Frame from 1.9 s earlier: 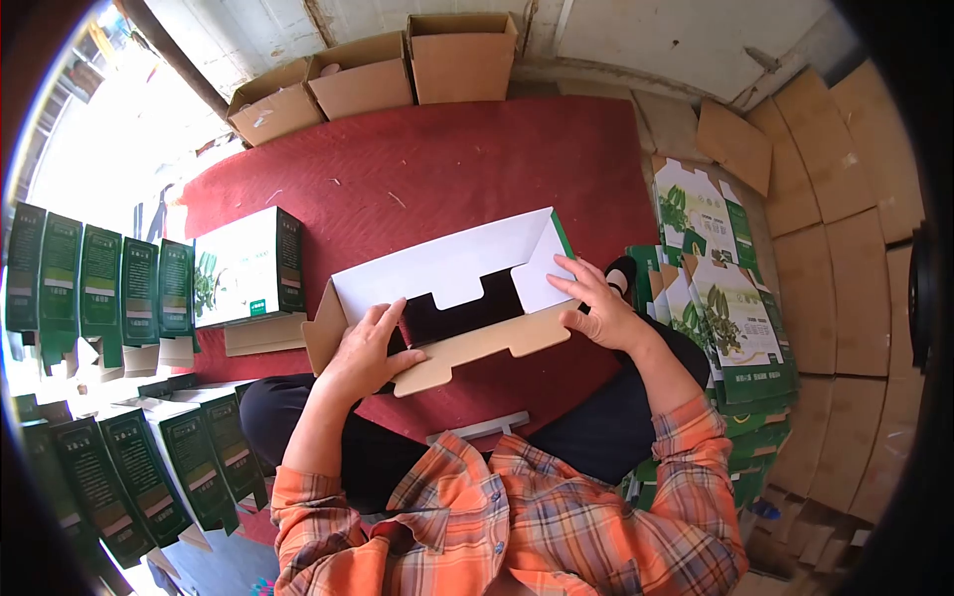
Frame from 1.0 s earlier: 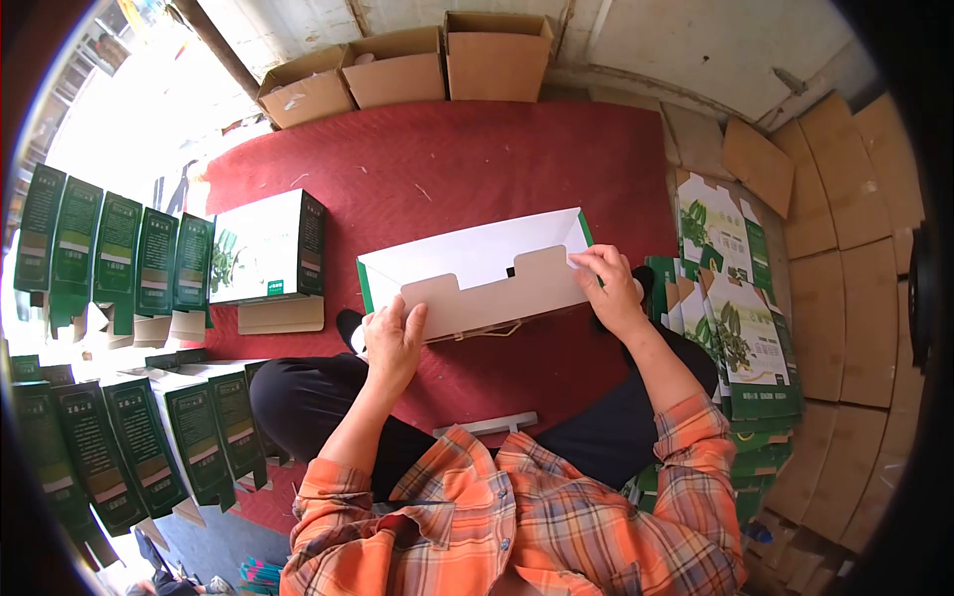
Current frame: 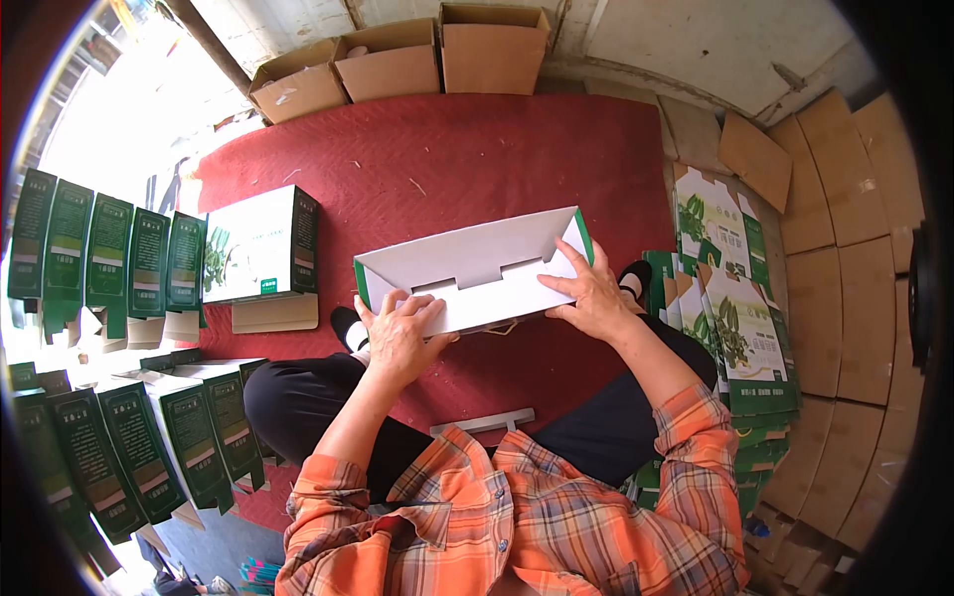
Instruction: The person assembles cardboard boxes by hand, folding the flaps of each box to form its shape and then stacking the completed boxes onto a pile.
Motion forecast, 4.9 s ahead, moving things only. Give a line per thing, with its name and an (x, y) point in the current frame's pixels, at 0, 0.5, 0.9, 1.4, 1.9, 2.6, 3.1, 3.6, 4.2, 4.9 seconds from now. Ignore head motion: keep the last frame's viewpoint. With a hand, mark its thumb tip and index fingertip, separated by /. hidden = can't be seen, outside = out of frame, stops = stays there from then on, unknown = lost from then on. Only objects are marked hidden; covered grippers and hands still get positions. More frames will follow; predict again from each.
green and white cardboard gift box: (474, 274) (481, 289) (480, 283) (491, 272) (493, 297) (495, 295) (495, 296) (496, 296) (490, 296) (303, 186)
left hand: (450, 335)/(439, 301) (342, 273)/(330, 261) (345, 272)/(378, 275) (363, 283)/(386, 285) (409, 305)/(405, 296) (425, 299)/(420, 290) (456, 350)/(454, 288) (457, 342)/(457, 292) (459, 343)/(469, 290) (297, 228)/(282, 224)
right hand: (553, 311)/(543, 275) (618, 220)/(610, 221) (604, 235)/(582, 252) (599, 274)/(588, 268) (590, 285)/(588, 263) (571, 290)/(573, 266) (551, 338)/(550, 278) (555, 325)/(544, 281) (545, 334)/(535, 270) (553, 283)/(550, 246)

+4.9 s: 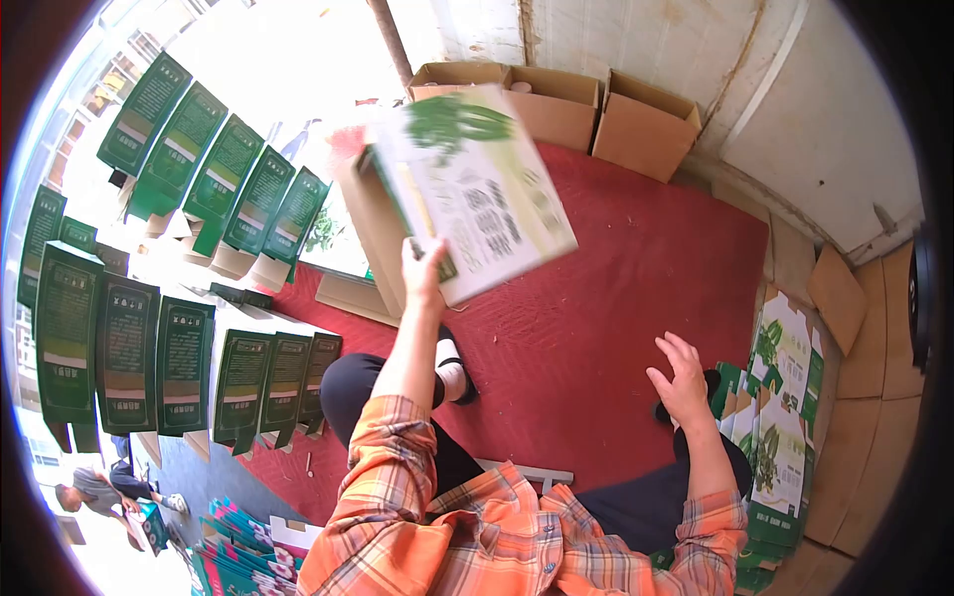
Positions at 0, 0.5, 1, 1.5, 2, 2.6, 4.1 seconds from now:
green and white cardboard gift box: (462, 201) (353, 219) stops
green and white cardboard gift box: (781, 459) (781, 459) (781, 459) (781, 459) (784, 470) (835, 472) (629, 334)
left hand: (442, 237)/(424, 226) (340, 244)/(349, 241) (333, 240)/(334, 258) (477, 235)/(478, 218) (552, 375)/(561, 353) (565, 371)/(576, 350) (527, 297)/(531, 288)
right hand: (652, 369)/(661, 336) (636, 371)/(641, 345) (630, 372)/(635, 347) (754, 365)/(762, 345) (749, 491)/(766, 485) (846, 500)/(844, 501) (734, 322)/(763, 311)

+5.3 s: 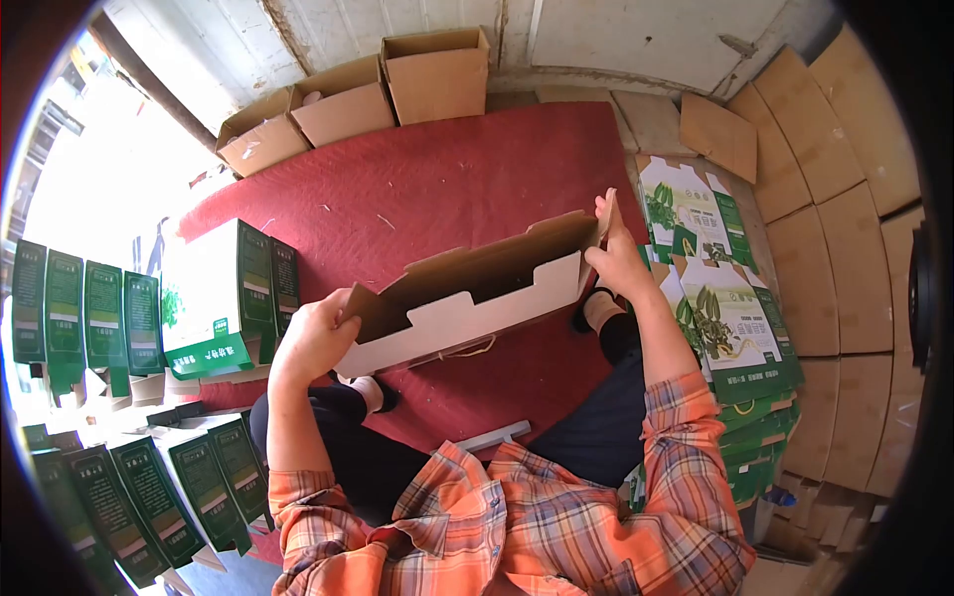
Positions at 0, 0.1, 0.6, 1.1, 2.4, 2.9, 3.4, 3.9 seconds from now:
green and white cardboard gift box: (470, 298) (468, 298) (461, 286) (454, 286) (462, 289) (464, 286) (464, 313) (464, 314)
left hand: (356, 316)/(361, 293) (339, 311)/(347, 281) (307, 285)/(314, 262) (357, 329)/(310, 267) (384, 298)/(381, 255) (381, 296)/(356, 243) (402, 340)/(390, 290) (403, 329)/(385, 278)
right hand: (592, 244)/(616, 182) (593, 249)/(609, 186) (593, 263)/(582, 199) (588, 258)/(586, 198) (560, 282)/(550, 221) (545, 274)/(542, 234) (556, 274)/(530, 251) (528, 308)/(525, 250)

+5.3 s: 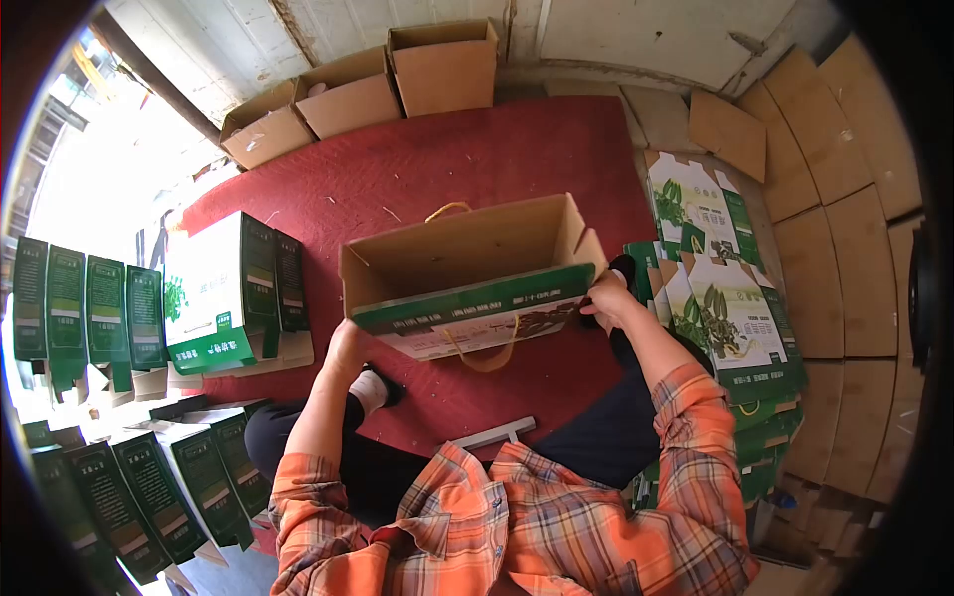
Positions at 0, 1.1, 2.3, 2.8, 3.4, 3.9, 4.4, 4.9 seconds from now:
green and white cardboard gift box: (471, 280) (483, 309) (488, 315) (487, 313) (477, 306) stops
left hand: (375, 321)/(380, 307) (380, 282)/(359, 284) (395, 362)/(378, 303) (422, 367)/(405, 299) (431, 360)/(414, 317) (428, 328)/(429, 306) (448, 359)/(452, 308) (451, 360)/(456, 306)
right hand: (580, 277)/(576, 269) (582, 271)/(599, 281) (602, 323)/(593, 265) (589, 315)/(576, 264) (547, 294)/(548, 275) (533, 314)/(534, 280) (539, 331)/(520, 293) (531, 335)/(515, 284)

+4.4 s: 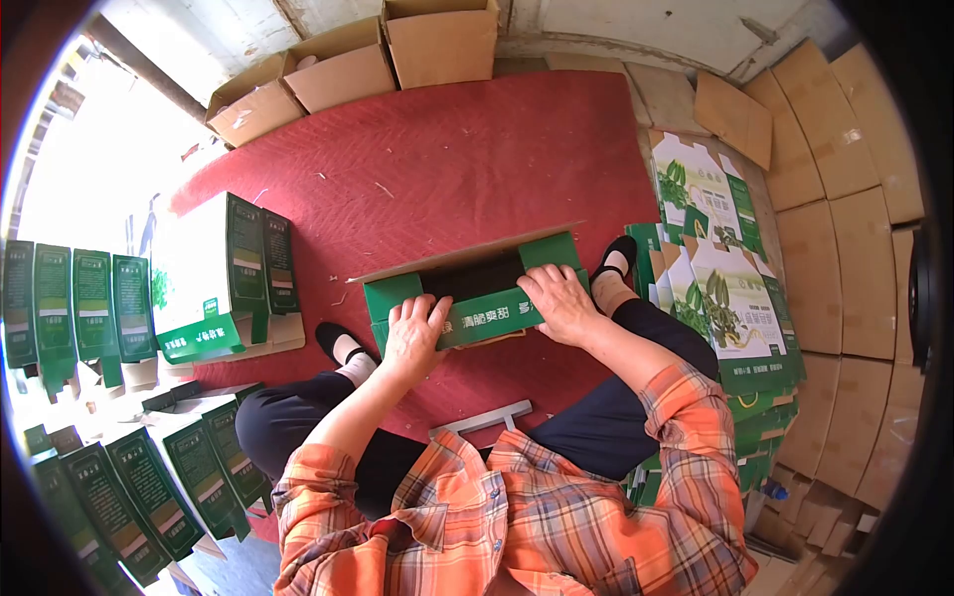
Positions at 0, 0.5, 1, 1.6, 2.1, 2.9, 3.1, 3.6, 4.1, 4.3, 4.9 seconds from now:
green and white cardboard gift box: (475, 292) (476, 293) (438, 248) (156, 247) (170, 257) stops
green and white cardboard gift box: (738, 311) (738, 311) (738, 311) (738, 311) (738, 311) (738, 311) (744, 310) (765, 290) (776, 173) (642, 117) (474, 268)
left hand: (444, 345)/(448, 292) (447, 346)/(452, 290) (421, 305)/(397, 252) (150, 292)/(156, 279) (155, 306)/(165, 300) (279, 240)/(271, 211) (362, 263)/(363, 234) (405, 260)/(408, 232) (401, 263)/(396, 208) (372, 245)/(337, 166) (350, 283)/(346, 275)
right hand: (540, 316)/(521, 277) (531, 320)/(515, 266) (537, 282)/(535, 225) (550, 273)/(546, 240) (537, 283)/(532, 256) (709, 260)/(722, 246) (711, 328)/(728, 315) (785, 322)/(786, 319) (872, 234)/(871, 218) (825, 201)/(820, 186) (590, 195)/(635, 152)

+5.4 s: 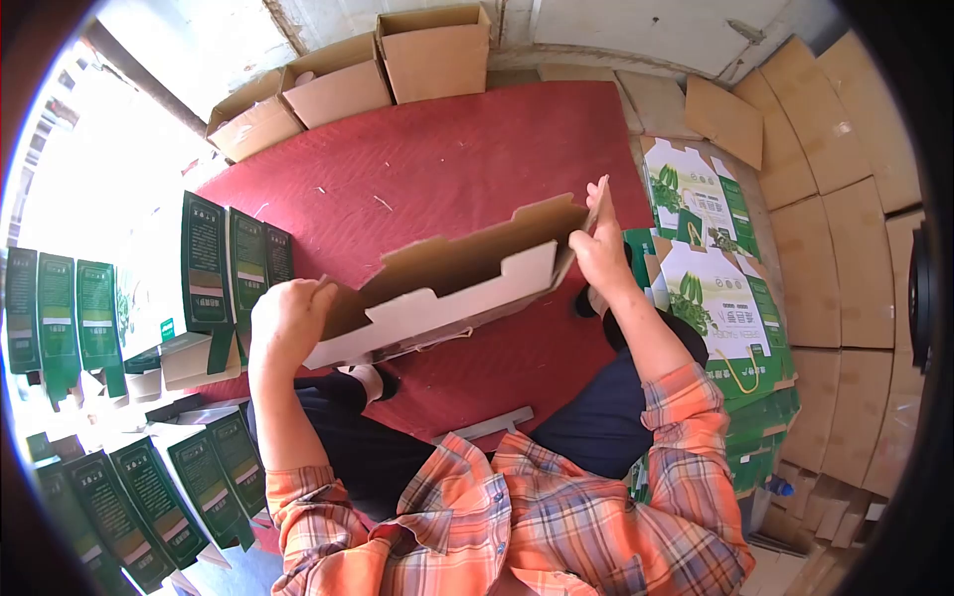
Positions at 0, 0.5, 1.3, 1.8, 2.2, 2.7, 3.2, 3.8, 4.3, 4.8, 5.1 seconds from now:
green and white cardboard gift box: (450, 283) (459, 255) (466, 241) (464, 241) (462, 237) (462, 256) (468, 260) (475, 277) (477, 305) (471, 297) (465, 291)
left hand: (331, 283)/(319, 296) (293, 237)/(297, 226) (370, 271)/(319, 228) (380, 273)/(342, 217) (384, 277)/(385, 236) (369, 253)/(342, 220) (399, 274)/(377, 218) (373, 249)/(357, 228) (378, 293)/(379, 290) (339, 279)/(364, 276) (349, 281)/(364, 281)
right hand: (577, 227)/(605, 174) (602, 222)/(593, 165) (601, 214)/(594, 162) (556, 235)/(546, 190) (540, 221)/(542, 188) (557, 221)/(550, 186) (531, 248)/(542, 189) (558, 204)/(563, 202) (567, 241)/(563, 253) (572, 244)/(563, 244) (567, 245)/(556, 248)

